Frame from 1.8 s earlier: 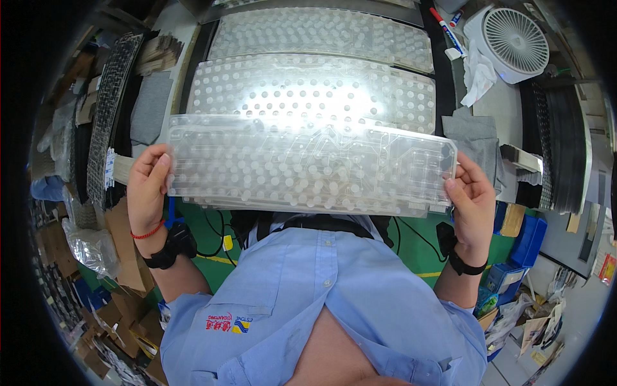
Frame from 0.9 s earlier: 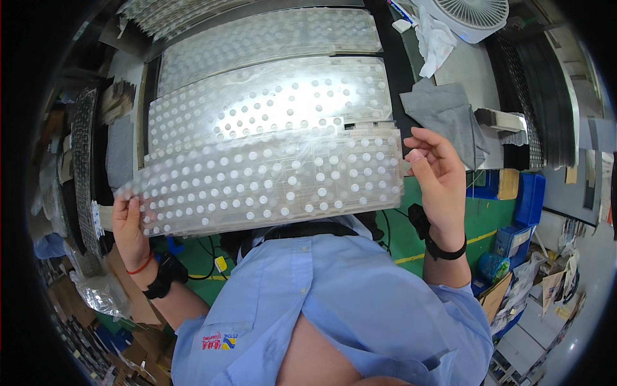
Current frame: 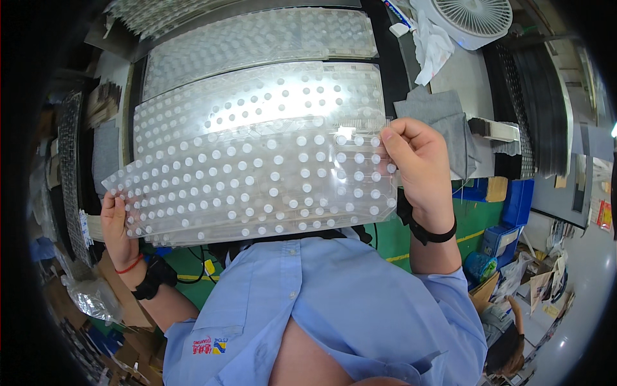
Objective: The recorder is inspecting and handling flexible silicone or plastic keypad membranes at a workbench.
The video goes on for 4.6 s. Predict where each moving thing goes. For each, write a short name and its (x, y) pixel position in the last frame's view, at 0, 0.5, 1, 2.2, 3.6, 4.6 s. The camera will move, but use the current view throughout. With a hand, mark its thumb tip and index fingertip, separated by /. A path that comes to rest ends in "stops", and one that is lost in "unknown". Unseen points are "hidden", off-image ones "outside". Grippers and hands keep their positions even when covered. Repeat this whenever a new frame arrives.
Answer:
bunch of clear dotted keypad membranes: (255, 180) (258, 191) (264, 218) (260, 207) (259, 212) (257, 202)
left hand: (117, 200)/(122, 186) (116, 207)/(120, 193) (120, 212)/(123, 200) (120, 213)/(122, 200) (114, 217)/(118, 199) (119, 218)/(121, 209)
right hand: (383, 132)/(381, 142) (395, 159)/(393, 164) (391, 142)/(388, 141) (390, 162)/(395, 132) (385, 162)/(389, 123) (387, 161)/(381, 139)

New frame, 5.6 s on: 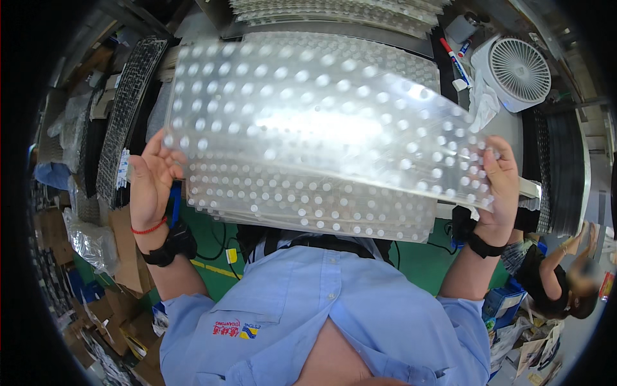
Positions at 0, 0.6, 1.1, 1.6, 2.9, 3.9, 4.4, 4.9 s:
bunch of clear dotted keypad membranes: (338, 60) (338, 60) (338, 60) (338, 60) (332, 64) (315, 148) (308, 175) (311, 201)
left hand: (159, 148)/(171, 124) (190, 95)/(209, 81) (205, 107)/(211, 93) (209, 112)/(207, 90) (164, 153)/(173, 128) (131, 166)/(165, 138) (179, 164)/(180, 144) (150, 188)/(144, 183)
right hand: (487, 152)/(483, 138) (446, 159)/(434, 147) (443, 145)/(451, 120) (445, 137)/(451, 119) (418, 73)/(422, 71) (474, 162)/(471, 141) (432, 191)/(451, 165) (445, 220)/(449, 199)

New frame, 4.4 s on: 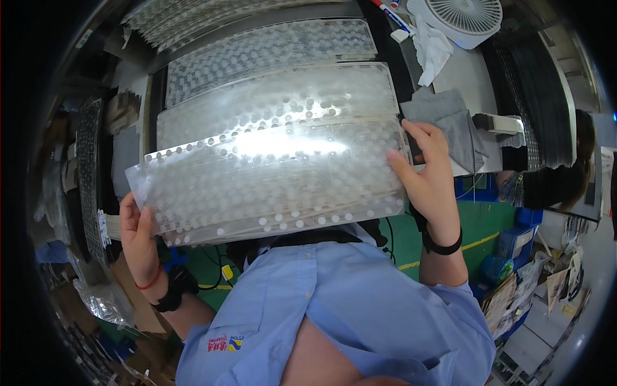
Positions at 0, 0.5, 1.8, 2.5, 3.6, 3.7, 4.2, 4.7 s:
bunch of clear dotted keypad membranes: (270, 176) (281, 200) (279, 187) (280, 182) stops
left hand: (144, 208)/(141, 189) (126, 240)/(120, 237) (137, 198)/(140, 186) (134, 198)/(138, 185) (135, 198)/(137, 189) (135, 199)/(137, 189) (134, 199)/(137, 189) (142, 198)/(145, 186)
right hand: (394, 157)/(408, 124) (411, 187)/(412, 162) (393, 138)/(391, 145) (406, 123)/(402, 132) (403, 138)/(410, 113) (403, 139)/(410, 112) (405, 129)/(403, 111) (433, 137)/(400, 116)

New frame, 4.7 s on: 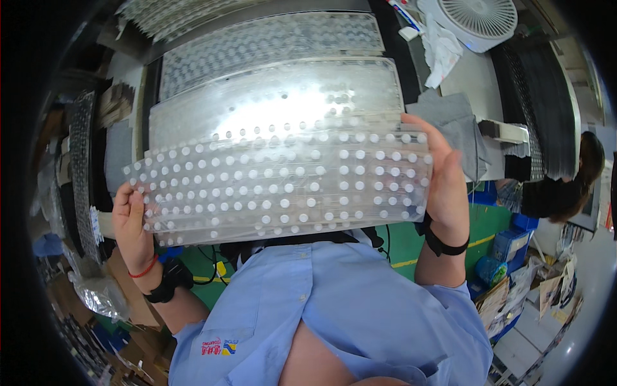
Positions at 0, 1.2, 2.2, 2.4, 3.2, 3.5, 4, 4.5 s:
bunch of clear dotted keypad membranes: (270, 41) (270, 41) (248, 52) (247, 52) (264, 19) (255, 105) (275, 183) (285, 221)
left hand: (134, 196)/(137, 184) (147, 208)/(143, 176) (133, 210)/(131, 184) (132, 210)/(131, 184) (128, 213)/(125, 188) (108, 215)/(112, 191) (133, 209)/(127, 186) (123, 237)/(119, 230)
right hand: (439, 146)/(404, 120) (415, 78)/(412, 54) (340, 57)/(357, 26) (337, 54)/(349, 27) (399, 4)/outside (449, 84)/(436, 71) (425, 162)/(428, 130) (454, 198)/(468, 167)

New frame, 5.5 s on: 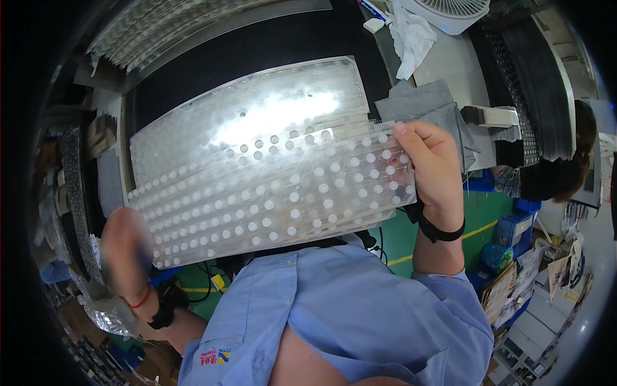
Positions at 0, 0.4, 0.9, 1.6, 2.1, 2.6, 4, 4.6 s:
bunch of clear dotted keypad membranes: (273, 198) (270, 206) (269, 205) (267, 207) (269, 209) (268, 210) stops
left hand: (121, 226)/(122, 208) (122, 223)/(122, 206) (125, 225)/(124, 206) (125, 225)/(124, 206) (125, 225)/(125, 206) (125, 224)/(125, 206) (123, 229)/(123, 209) (126, 243)/(123, 224)
right hand: (400, 127)/(392, 144) (394, 136)/(390, 144) (390, 143)/(385, 145) (374, 131)/(376, 136) (381, 129)/(380, 145) (376, 136)/(377, 147) (384, 138)/(382, 151) (386, 131)/(382, 150)

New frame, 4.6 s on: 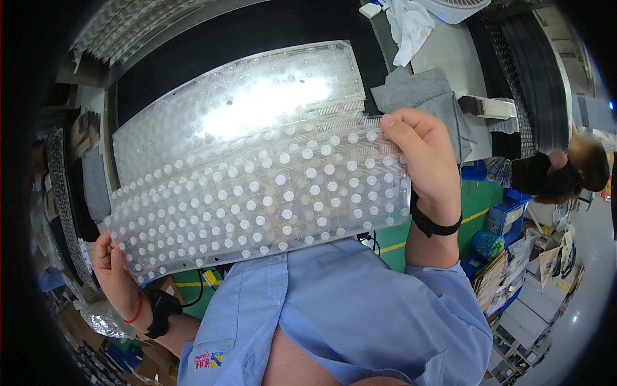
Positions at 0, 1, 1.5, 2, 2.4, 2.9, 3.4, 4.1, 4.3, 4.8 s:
bunch of clear dotted keypad membranes: (260, 207) (244, 220) (233, 206) (236, 202) stops
stack of clear keypad membranes: (238, 100) (238, 100) (238, 100) (225, 108) (215, 73) (206, 44) (203, 44) (191, 56) stops
single clear dotted keypad membrane: hidden (229, 115) (223, 106) (202, 111) (199, 72) (199, 40) (202, 39) (202, 43) (184, 46) (192, 39)
left hand: (114, 246)/(110, 227) (108, 244)/(108, 229) (111, 237)/(114, 219) (96, 171)/(117, 163) (100, 129)/(118, 126) (132, 126)/(106, 91) (129, 123)/(116, 99) (108, 94)/(106, 87) (99, 104)/(100, 97) (98, 105)/(102, 95)
right hand: (383, 119)/(379, 140) (407, 71)/(397, 60) (353, 59)/(358, 47) (339, 99)/(337, 63) (333, 54)/(330, 34) (310, 47)/outside (313, 44)/(321, 1) (315, 8)/outside (305, 6)/outside outside/(323, 2)

